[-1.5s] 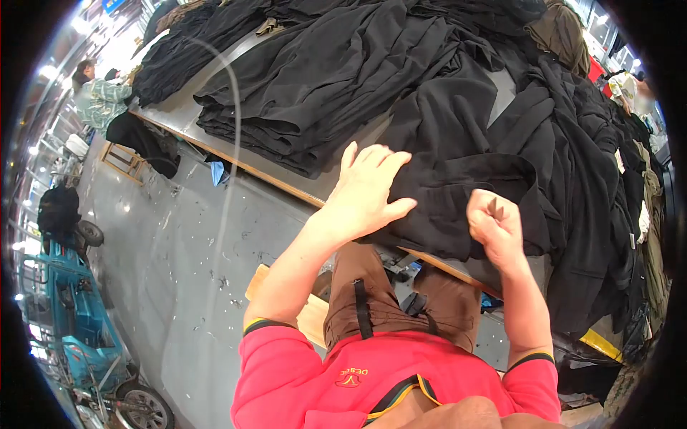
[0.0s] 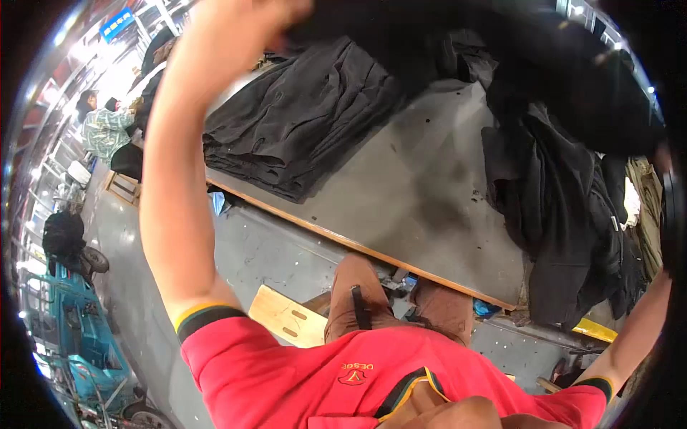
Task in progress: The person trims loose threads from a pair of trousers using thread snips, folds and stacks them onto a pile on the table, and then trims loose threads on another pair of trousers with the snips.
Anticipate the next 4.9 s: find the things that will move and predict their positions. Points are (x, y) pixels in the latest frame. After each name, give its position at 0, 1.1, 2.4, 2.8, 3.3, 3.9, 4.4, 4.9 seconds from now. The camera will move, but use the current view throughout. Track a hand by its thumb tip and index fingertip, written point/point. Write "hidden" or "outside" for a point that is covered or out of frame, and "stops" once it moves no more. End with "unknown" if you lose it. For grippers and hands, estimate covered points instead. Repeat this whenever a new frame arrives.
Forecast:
black trousers: (483, 43) (298, 311) (242, 255) (315, 7) (302, 71) (296, 95) (286, 116) (299, 103)
thread snips: hidden hidden (462, 177) (403, 132) (351, 101) (252, 152) (348, 153) (474, 169)
left hand: outside outside (87, 182)/(79, 178) (220, 53)/(221, 41) (223, 119)/(223, 109) (186, 134)/(188, 127) (206, 144)/(203, 146) (224, 156)/(216, 161)
right hand: (637, 222)/(645, 205) (365, 164)/(359, 160) (481, 161)/(473, 151) (448, 9)/outside (348, 112)/(352, 86) (268, 148)/(268, 145) (341, 123)/(328, 110) (358, 117)/(345, 107)

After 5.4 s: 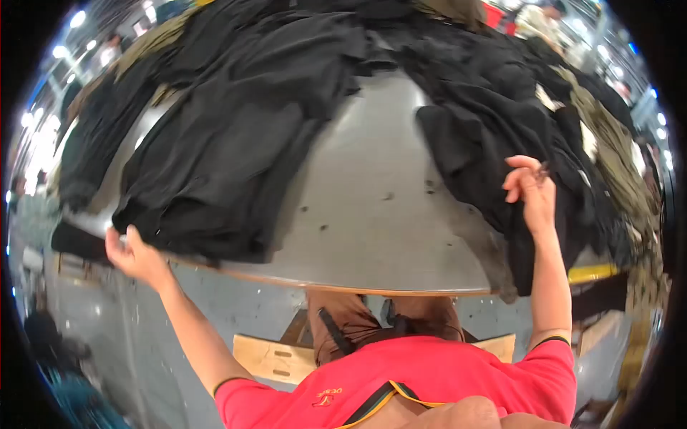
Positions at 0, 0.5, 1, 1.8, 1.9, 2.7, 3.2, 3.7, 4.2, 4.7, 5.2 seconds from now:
black trousers: (488, 150) (505, 167) (514, 181) (448, 169) (443, 170) (442, 172) (443, 173) (443, 168) (439, 174) (450, 177) (451, 176)
thread snips: (542, 172) (588, 230) (594, 227) (528, 261) (528, 260) (485, 264) (498, 265) (512, 236) (538, 255) (532, 269) (522, 254)
left hand: (129, 228)/(111, 228) (530, 239)/(519, 222) (507, 132)/(505, 129) (363, 198)/(361, 176) (436, 253)/(443, 232) (473, 261)/(474, 261) (472, 266)/(469, 271) (488, 235)/(494, 232) (484, 260)/(486, 253) (509, 261)/(517, 255) (506, 257)/(504, 257)
right hand: (524, 170)/(510, 162) (580, 221)/(573, 217) (590, 224)/(595, 206) (515, 253)/(526, 231) (514, 250)/(527, 231) (494, 265)/(486, 289) (505, 269)/(497, 288) (510, 245)/(517, 233) (521, 264)/(517, 270) (510, 262)/(514, 265) (524, 263)/(535, 256)

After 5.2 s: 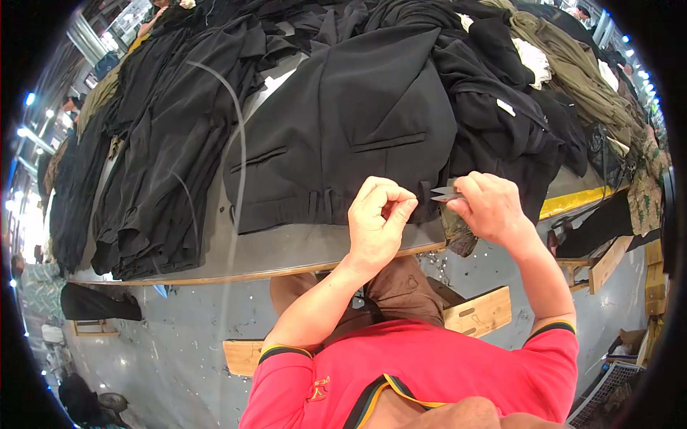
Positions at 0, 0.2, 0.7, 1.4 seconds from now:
left hand: (413, 202)/(410, 202) (415, 206)/(411, 205) (413, 206)/(410, 205) (420, 217)/(413, 228)
right hand: (451, 204)/(465, 192) (446, 205)/(459, 191) (443, 200)/(457, 188) (438, 200)/(454, 192)

